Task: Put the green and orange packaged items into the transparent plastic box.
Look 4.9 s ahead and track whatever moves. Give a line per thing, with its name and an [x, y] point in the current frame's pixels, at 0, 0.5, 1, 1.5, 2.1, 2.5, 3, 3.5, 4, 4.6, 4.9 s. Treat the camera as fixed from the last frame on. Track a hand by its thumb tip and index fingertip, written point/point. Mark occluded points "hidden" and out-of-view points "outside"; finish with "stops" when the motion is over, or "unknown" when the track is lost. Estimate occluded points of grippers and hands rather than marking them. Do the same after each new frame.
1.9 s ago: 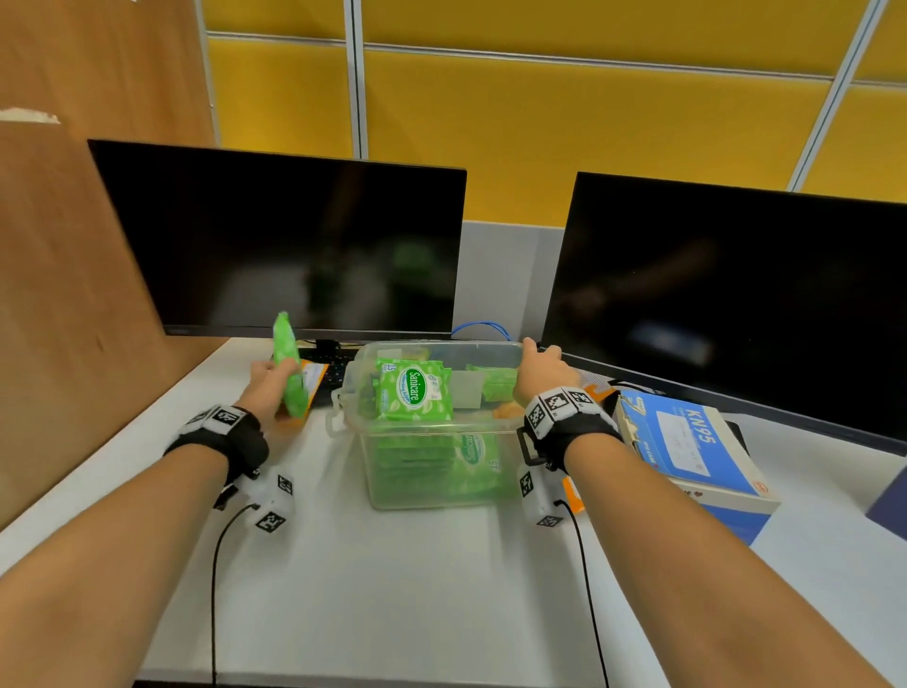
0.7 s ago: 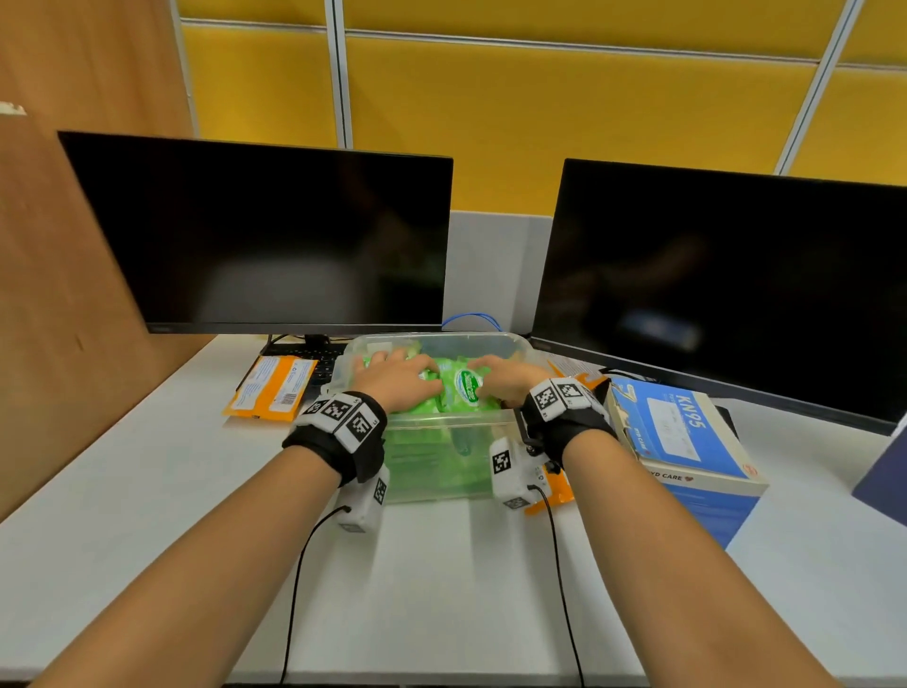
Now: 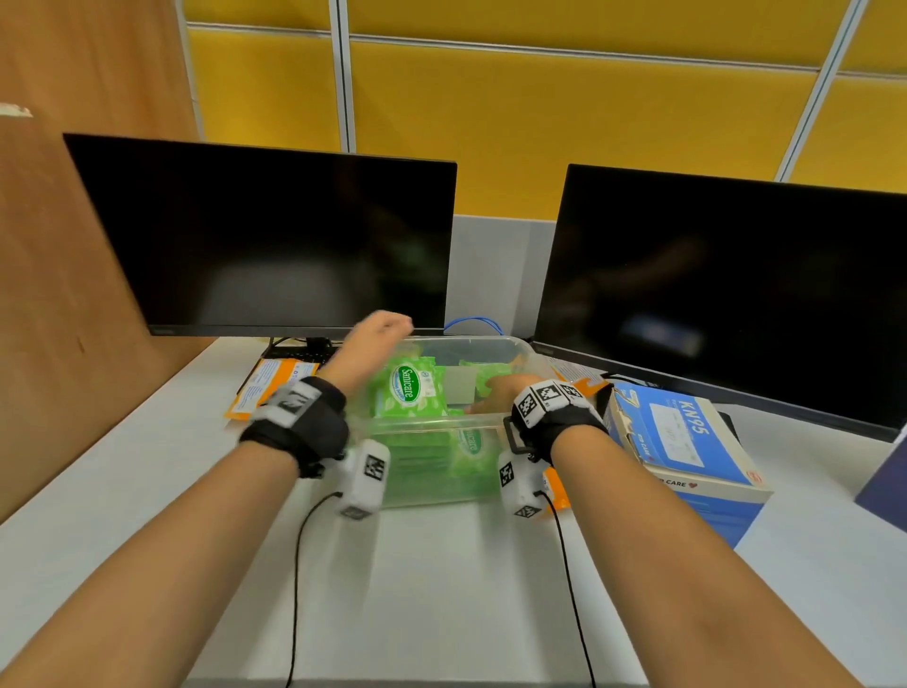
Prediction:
light green wipes pack: hidden hidden hidden [326, 350] [307, 458] [311, 397] [413, 309] [481, 341] [460, 375] [481, 374] [467, 386]
left hand: [398, 324]/[403, 318] [371, 380]/[358, 371] [343, 365]/[342, 368] [300, 312]/[329, 311] [324, 450]/[300, 410] [338, 366]/[307, 350] [432, 271]/[398, 268] [457, 387]/[444, 339] [442, 388]/[441, 362] stops
right hand: [471, 412]/[486, 398] [492, 403]/[497, 380] [492, 405]/[492, 378] [482, 387]/[485, 367] [482, 374]/[479, 370] [473, 383]/[482, 390] [477, 313]/[463, 334] [485, 337]/[491, 344] [461, 390]/[482, 388] [486, 350]/[488, 353] [486, 381]/[495, 388]

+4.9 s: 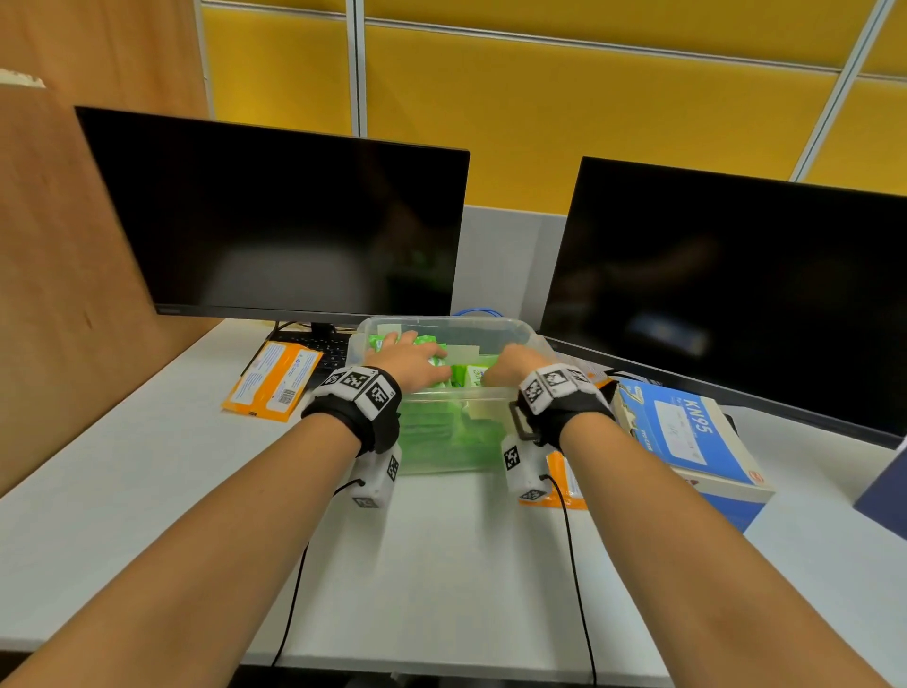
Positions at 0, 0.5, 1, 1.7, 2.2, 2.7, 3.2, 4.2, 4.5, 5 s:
transparent plastic box: [445, 400] [445, 400] [445, 400] [445, 400] [445, 400] [445, 400] [445, 400] [445, 400] [445, 400] [404, 400]
light green wipes pack: [472, 376] [462, 377] [450, 380] [463, 397] [463, 397] [463, 397] [463, 397] hidden hidden hidden
orange Tender Love wipes pack: [558, 482] [558, 482] [558, 482] [558, 482] [549, 472] [570, 508] [555, 543] stops
orange Tender Love wipes pack: hidden hidden hidden [567, 419] [567, 419] [567, 419] [562, 411] [455, 386] [461, 385] [418, 391]
left hand: [446, 374]/[442, 352] [447, 369]/[442, 360] [443, 364]/[439, 362] [446, 392]/[435, 379] [433, 392]/[429, 386] [432, 368]/[422, 380] [431, 376]/[423, 351] [428, 351]/[420, 337] [456, 386]/[449, 371] [402, 382]/[408, 367]
right hand: [491, 373]/[500, 380] [472, 384]/[470, 372] [455, 381]/[469, 371] [547, 365]/[548, 369] [524, 480]/[562, 447] [550, 424]/[556, 429] [543, 415]/[550, 425] [453, 399]/[470, 386] [462, 387]/[466, 383] [496, 341]/[486, 358]

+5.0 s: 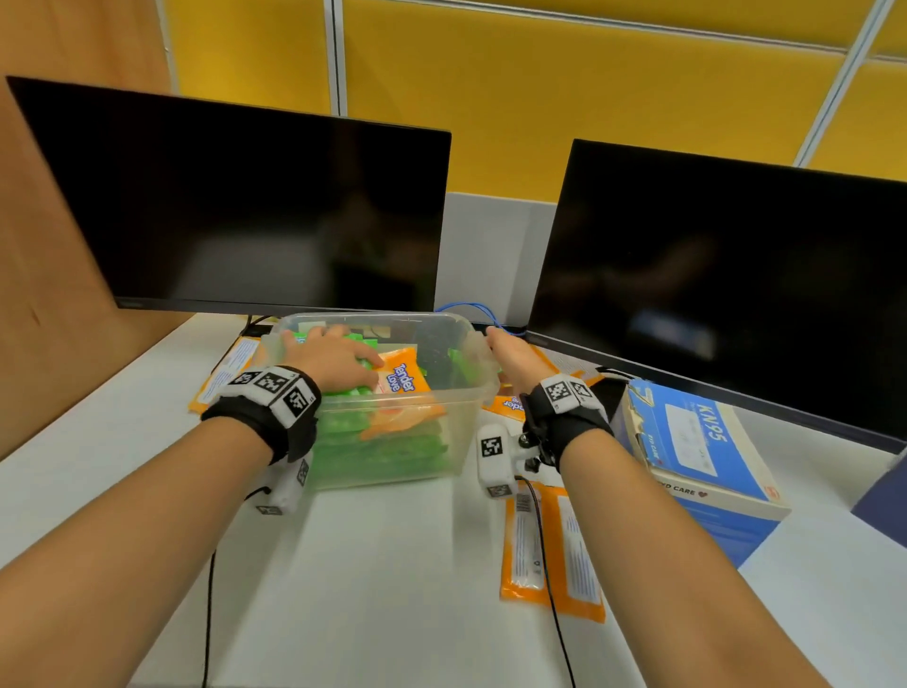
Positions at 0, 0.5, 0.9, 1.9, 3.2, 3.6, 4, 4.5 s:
green Sanicare wipes pack: [465, 367] [465, 367] [468, 371] [467, 275] [391, 365] [390, 366] [390, 365] [404, 366]
orange Tender Love wipes pack: [227, 374] [227, 374] [227, 374] [227, 374] hidden [234, 370] [233, 363] [329, 252]
left hand: [379, 382]/[387, 365] [373, 373]/[379, 368] [374, 368]/[378, 366] [361, 351]/[365, 363] [286, 288]/[293, 293] [262, 390]/[203, 381] [215, 366]/[206, 372] [291, 282]/[291, 261]
right hand: [480, 337]/[470, 356] [486, 381]/[490, 364] [471, 390]/[486, 373] [468, 288]/[472, 286] [387, 359]/[444, 335] [390, 352]/[437, 344] [395, 349]/[439, 329] [449, 309]/[442, 300]

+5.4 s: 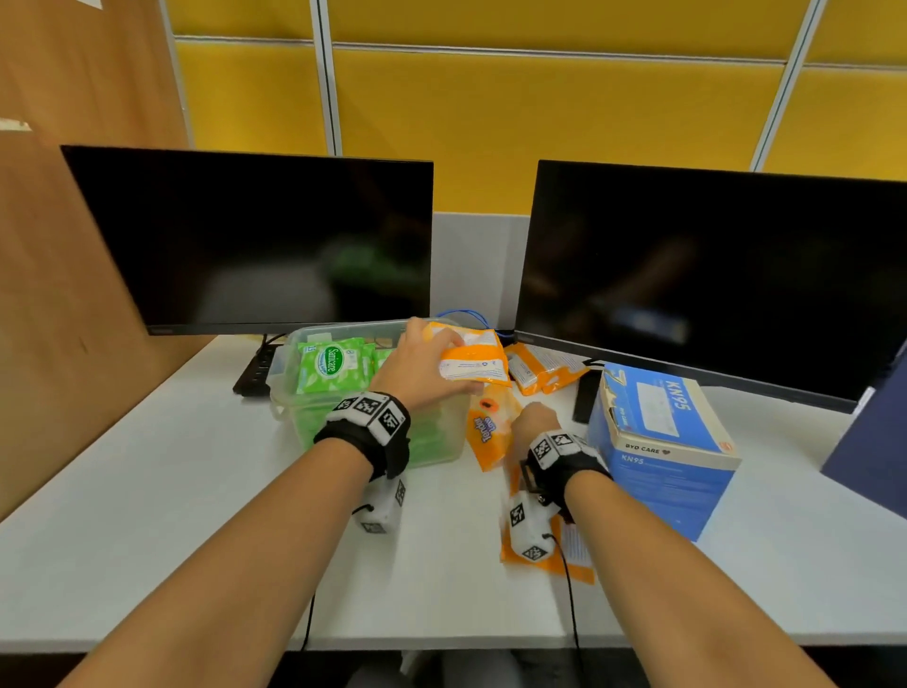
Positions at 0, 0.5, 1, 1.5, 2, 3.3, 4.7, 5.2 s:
orange Tender Love wipes pack: [469, 355] [537, 446] [529, 499] [513, 487] [546, 427] [449, 339] [462, 357] [462, 357]
orange Tender Love wipes pack: [553, 539] [553, 539] [553, 539] [528, 509] [546, 437] [449, 345] [463, 356] [463, 356]
orange Tender Love wipes pack: [490, 424] [550, 457] [536, 495] [544, 485] [554, 429] [445, 339] [450, 352] [450, 352]
orange Tender Love wipes pack: [524, 369] [524, 369] [524, 369] [524, 369] [524, 369] hidden [515, 361] [508, 361]
orange Tender Love wipes pack: [561, 377] [561, 377] [561, 377] [561, 377] hidden hidden [540, 374] [512, 391]
left hand: [482, 388]/[464, 348] [520, 433]/[512, 444] [525, 497]/[487, 480] [489, 457]/[493, 472] [541, 442]/[524, 432] [406, 360]/[391, 333] [429, 346]/[413, 329] [426, 348]/[417, 350]
right hand: [518, 423]/[521, 425] [589, 471]/[590, 466] [563, 507]/[559, 508] [558, 455]/[553, 433] [548, 453]/[554, 426] [461, 298]/[460, 270] [500, 359]/[547, 359] [499, 377]/[525, 380]

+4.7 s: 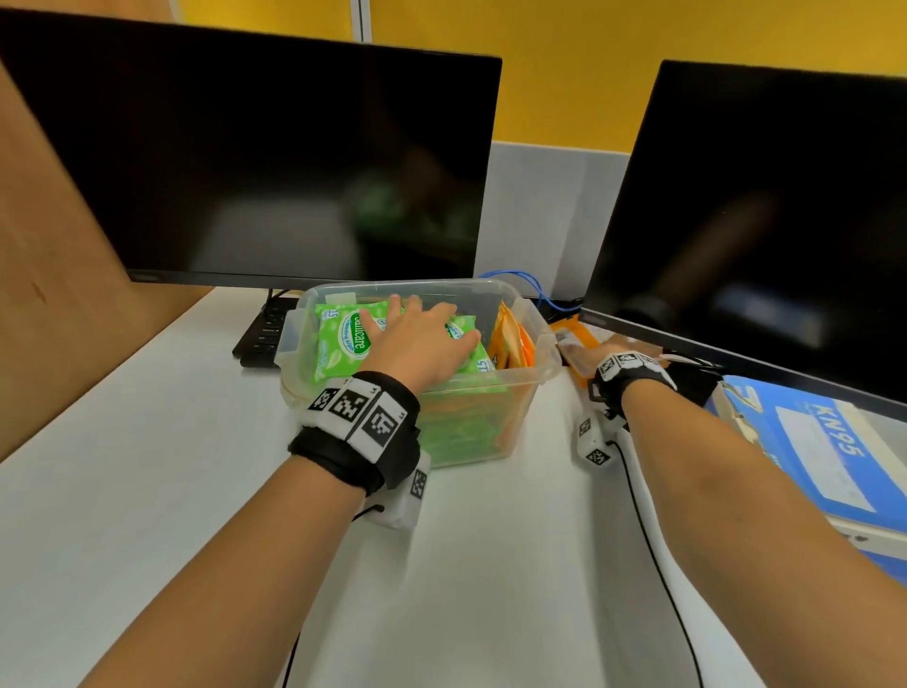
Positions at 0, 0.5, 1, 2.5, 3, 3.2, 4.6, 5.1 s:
orange Tender Love wipes pack: [574, 345] [568, 347] [590, 379] [394, 344] [374, 375] [373, 362] hidden [371, 500]
orange Tender Love wipes pack: [602, 362] [568, 383] [582, 426] [451, 370] [458, 412] [444, 416] [491, 442] [486, 433]
left hand: [475, 328]/[453, 300] [471, 331]/[457, 330] [511, 368]/[466, 398] [433, 368]/[404, 304] [347, 305]/[348, 317] [363, 318]/[358, 328] [391, 393]/[382, 415] [448, 377]/[448, 344]
right hand: [556, 341]/[613, 344] [554, 364]/[584, 369] [571, 382]/[604, 361] [481, 358]/[497, 267] [486, 399]/[536, 303] [453, 400]/[489, 335] [478, 374]/[486, 327] [481, 367]/[479, 325]

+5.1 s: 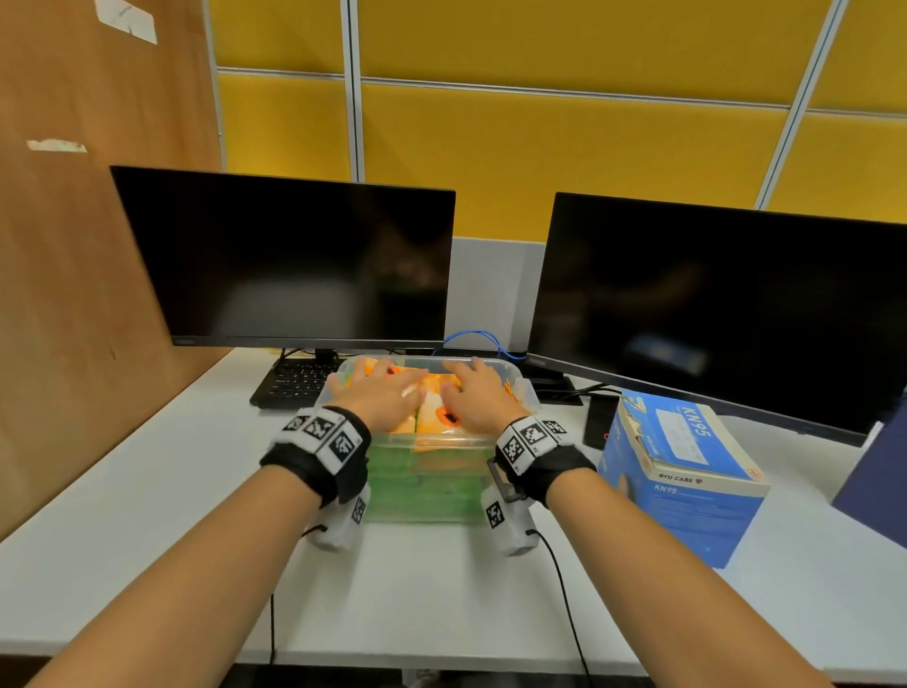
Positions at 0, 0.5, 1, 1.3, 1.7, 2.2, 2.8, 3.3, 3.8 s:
transparent plastic box: [429, 444] [429, 444] [431, 445] [432, 444] [434, 440] [478, 423] [490, 437] [474, 440] [472, 445]
blue KN95 mask box: [683, 472] [683, 472] [683, 472] [683, 472] [676, 481] [669, 479] [608, 465] [617, 466] [582, 465]
orange Tender Love wipes pack: [390, 390] [394, 391] [518, 432] stops
orange Tender Love wipes pack: [446, 404] [448, 406] [499, 385] stops
left hand: [425, 393]/[425, 374] [418, 386]/[413, 363] [399, 370]/[383, 367] [380, 360]/[362, 360] [352, 386]/[350, 392] [398, 384]/[375, 390] [407, 374]/[397, 382] [400, 397]/[407, 398] [397, 400]/[393, 396]
right hand: [448, 386]/[446, 360] [445, 389]/[454, 384] [511, 372]/[513, 359] [509, 378]/[520, 354] [666, 421]/[677, 412] [673, 420]/[683, 408] [613, 410]/[628, 397] [634, 406]/[642, 400] [597, 397]/[600, 400]

